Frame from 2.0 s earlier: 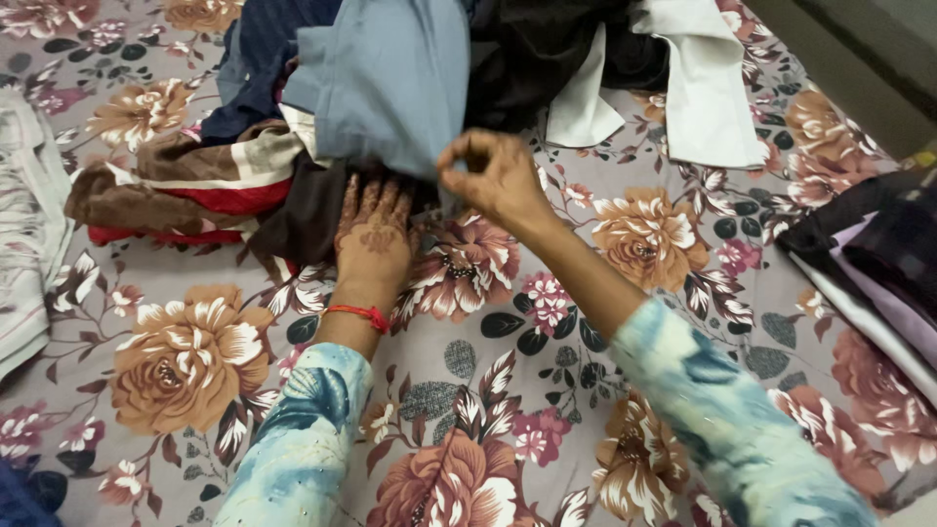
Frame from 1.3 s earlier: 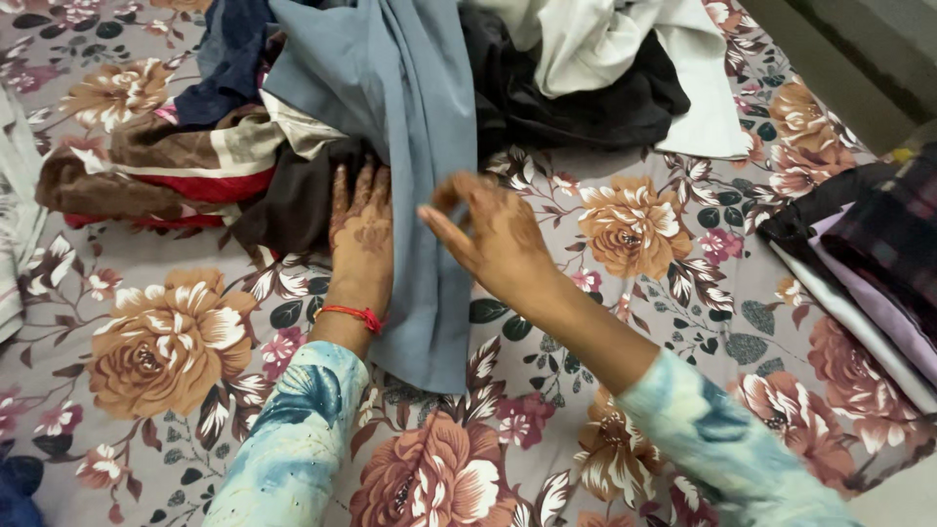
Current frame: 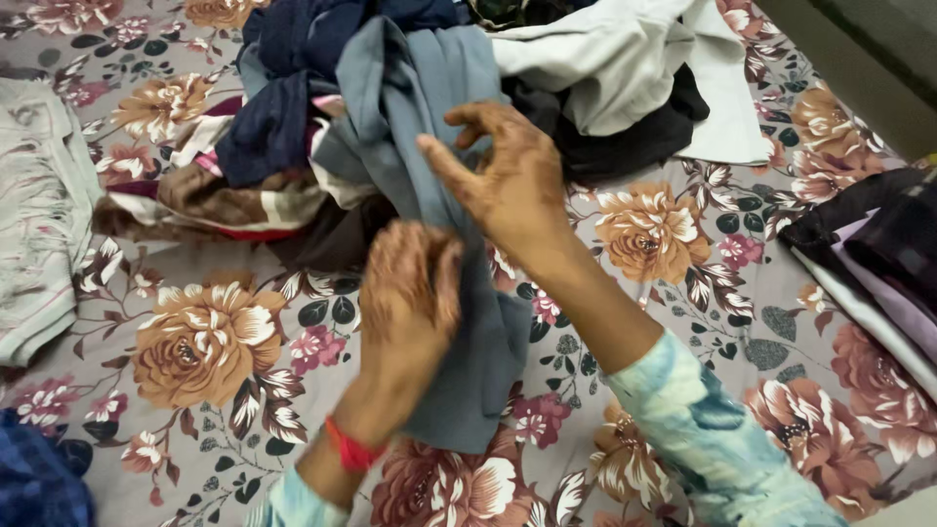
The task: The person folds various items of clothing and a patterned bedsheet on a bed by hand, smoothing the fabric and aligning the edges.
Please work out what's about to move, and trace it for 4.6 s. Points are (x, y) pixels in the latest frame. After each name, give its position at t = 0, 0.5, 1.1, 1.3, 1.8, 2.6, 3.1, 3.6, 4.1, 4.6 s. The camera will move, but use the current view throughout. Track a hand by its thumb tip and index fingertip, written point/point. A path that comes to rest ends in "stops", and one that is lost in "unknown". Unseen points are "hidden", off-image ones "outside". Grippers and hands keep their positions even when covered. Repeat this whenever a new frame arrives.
grey-blue trousers: (432, 205) (467, 268) (468, 349) (469, 336) (525, 338) (510, 397) (467, 317) stops
navy blue garment: (300, 73) (341, 99) (400, 140) (384, 134) (353, 139) (341, 143) (328, 169) (328, 169) (281, 222) (237, 103)
brown and maroon patterned cloth: (212, 190) (212, 190) (212, 190) (212, 190) (212, 190) (212, 190) (212, 190) (212, 190) (212, 190) (181, 172)
black garment: (542, 117) (542, 117) (542, 117) (542, 117) (542, 117) (542, 117) (542, 117) (412, 128) (381, 104) (400, 112)
left hand: (450, 249)/(446, 248) (386, 236)/(379, 226) (380, 196)/(375, 184) (319, 178)/(328, 172) (249, 157)/(224, 140) (284, 242)/(305, 207) (481, 330)/(458, 289) (441, 292)/(446, 216) (381, 185)/(390, 153) (340, 67)/(345, 53)
right hand: (431, 137)/(452, 118) (463, 194)/(457, 175) (437, 308)/(470, 229) (443, 271)/(462, 225) (634, 351)/(608, 338) outside/(617, 505) (526, 301)/(502, 207) (467, 113)/(468, 56) (466, 225)/(449, 110) (453, 63)/(442, 35)

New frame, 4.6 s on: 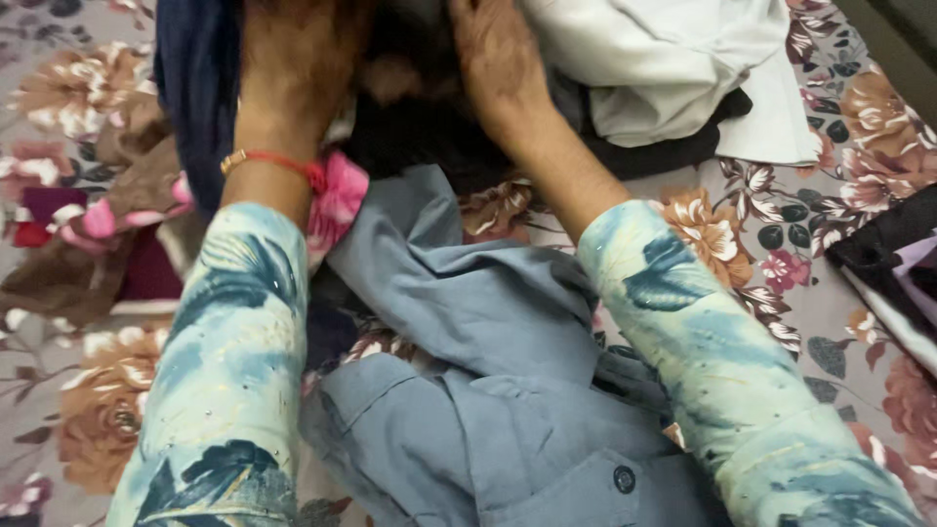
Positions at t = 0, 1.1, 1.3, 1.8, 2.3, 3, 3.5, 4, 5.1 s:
grey-blue trousers: (498, 388) (498, 388) (498, 388) (498, 388) (498, 388) (498, 388) (498, 388) (498, 388) (565, 428)
navy blue garment: (198, 95) (216, 266) (216, 266) (216, 266) (254, 132) (209, 139) stops
brown and maroon patterned cloth: (117, 220) (270, 136) (270, 136) (191, 169) (22, 101) (188, 80) (177, 71) (178, 94) (178, 94)
black garment: (410, 102) (431, 31) outside outside (265, 17) hidden hidden hidden hidden
white trousers: (666, 59) (641, 13) outside outside stops
grey garment with striped trim: hidden hidden hidden hidden hidden (300, 151) (379, 115) (374, 67) (331, 329)
left hand: (334, 43)/(340, 23) outside (417, 45)/outside (329, 236)/(345, 148) (230, 49)/(250, 2) (376, 122)/(374, 117) (358, 58)/(338, 26) (378, 104)/(341, 66) (397, 424)/(373, 343)
right hand: (475, 40)/(464, 2) (588, 22)/(593, 3) (513, 81)/outside (444, 130)/(389, 58) unknown

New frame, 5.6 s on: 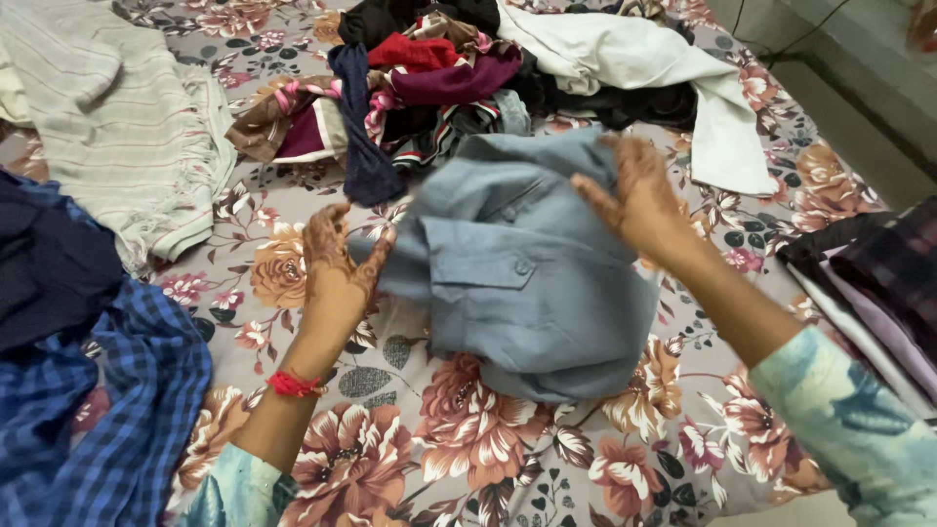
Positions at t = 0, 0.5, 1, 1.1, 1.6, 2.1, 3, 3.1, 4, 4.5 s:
grey-blue trousers: (530, 271) (538, 280) (545, 274) (543, 279) (544, 269) (499, 270) (512, 255) (500, 271) (510, 289) (512, 302)
left hand: (391, 237)/(351, 210) (456, 309)/(448, 280) (479, 311)/(432, 231) (454, 316)/(452, 255) (404, 289)/(404, 239) (333, 235)/(261, 191) (318, 282)/(312, 220) (371, 319)/(340, 264) (377, 374)/(388, 345) (398, 425)/(405, 394)
right hand: (572, 183)/(598, 135) (552, 274)/(553, 233) (547, 280)/(521, 236) (552, 329)/(531, 257) (664, 246)/(670, 217) (528, 156)/(544, 120) (694, 147)/(677, 117) (634, 207)/(628, 182) (719, 298)/(725, 268) (635, 307)/(648, 291)

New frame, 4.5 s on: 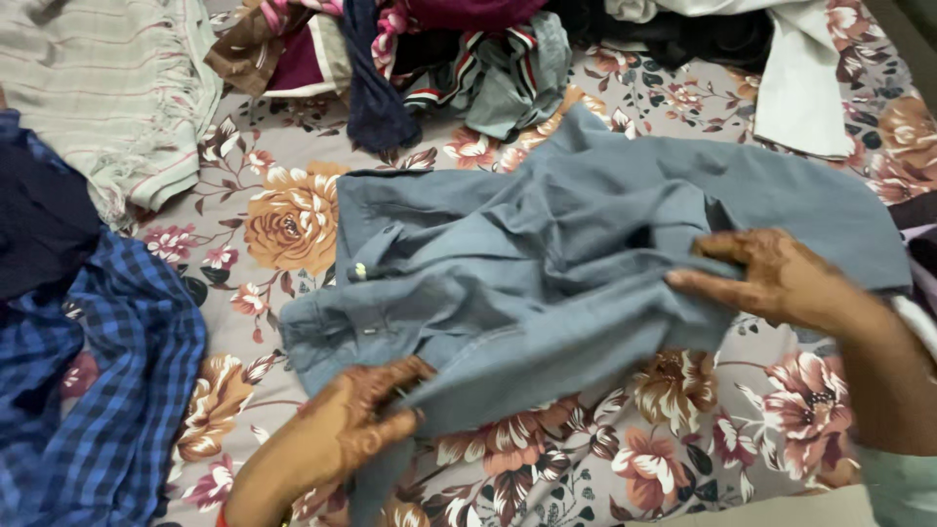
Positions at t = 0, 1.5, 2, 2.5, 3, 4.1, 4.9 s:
grey-blue trousers: (542, 271) (504, 297) (526, 276) (536, 248) (513, 257) (547, 241) (528, 251)
left hand: (409, 407)/(417, 369) (465, 244)/(468, 216) (562, 248)/(567, 206) (562, 267)/(575, 236) (539, 171)/(533, 153) (572, 234)/(562, 188) (564, 413)/(574, 368)
right hand: (684, 288)/(698, 269) (656, 233)/(666, 201) (747, 290)/(771, 237) (819, 182)/(796, 158) (805, 167)/(821, 165) (890, 184)/outside (710, 210)/(729, 189)

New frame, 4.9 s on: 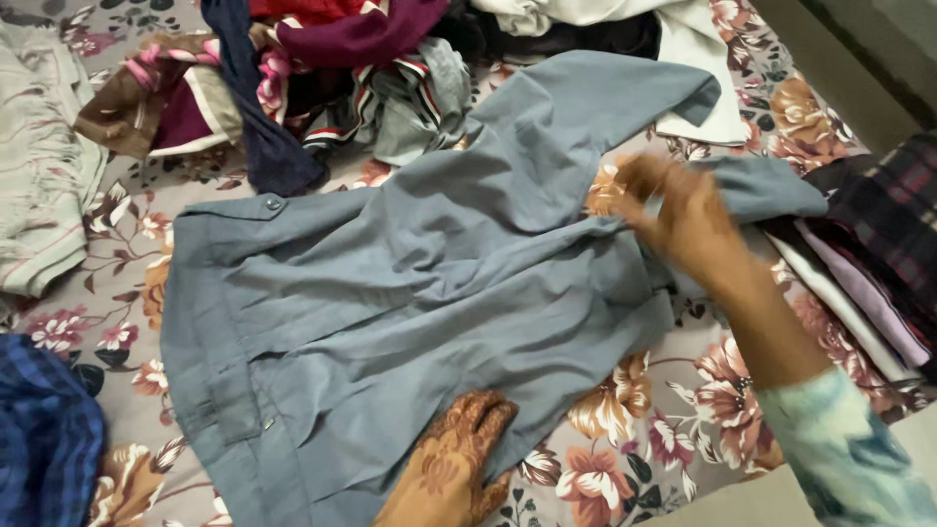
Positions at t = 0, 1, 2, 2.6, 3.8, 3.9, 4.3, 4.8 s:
grey-blue trousers: (439, 285) (400, 245) (360, 239) (381, 219) (360, 244) (371, 247) (383, 240) (391, 236)
left hand: (503, 448)/(507, 398) (211, 352)/(210, 289) (163, 253)/(153, 236) (175, 283)/(149, 258) (139, 314)/(45, 288) (254, 272)/(192, 228) (490, 231)/(476, 175) (485, 231)/(465, 179)
right hand: (612, 216)/(627, 192) (534, 203)/(528, 183) (212, 237)/(198, 208) (323, 189)/(315, 160) (553, 88)/(560, 58) (548, 129)/(556, 109) (623, 69)/(621, 49) (577, 107)/(607, 92)

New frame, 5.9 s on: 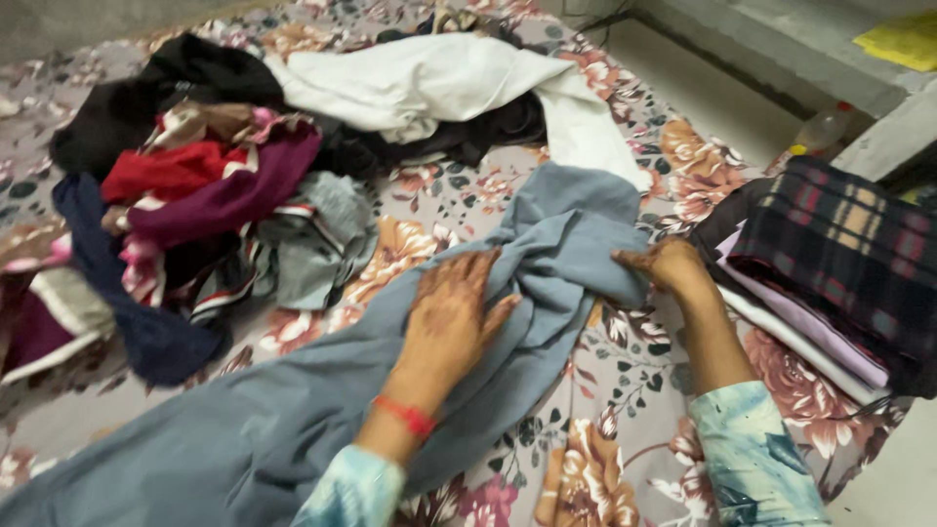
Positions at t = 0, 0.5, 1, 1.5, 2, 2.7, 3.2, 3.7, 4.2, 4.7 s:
grey-blue trousers: (395, 373) (464, 309) (445, 328) (427, 337) (428, 328) (380, 379) (327, 423) (297, 456) (306, 464) (320, 440)
left hand: (514, 301)/(490, 250) (459, 235)/(447, 234) (472, 258)/(438, 219) (517, 314)/(522, 282) (527, 340)/(532, 307) (432, 327)/(429, 320) (325, 398)/(316, 377) (244, 397)/(226, 366) (206, 414)/(186, 387) (176, 418)/(153, 396)
right hand: (620, 247)/(658, 250) (655, 115)/(679, 105) (605, 195)/(635, 173) (617, 168)/(652, 149) (595, 157)/(614, 146) (582, 317)/(569, 302) (483, 398)/(472, 377) (421, 526)/(418, 482) (480, 508)/(457, 484) (436, 301)/(424, 282)

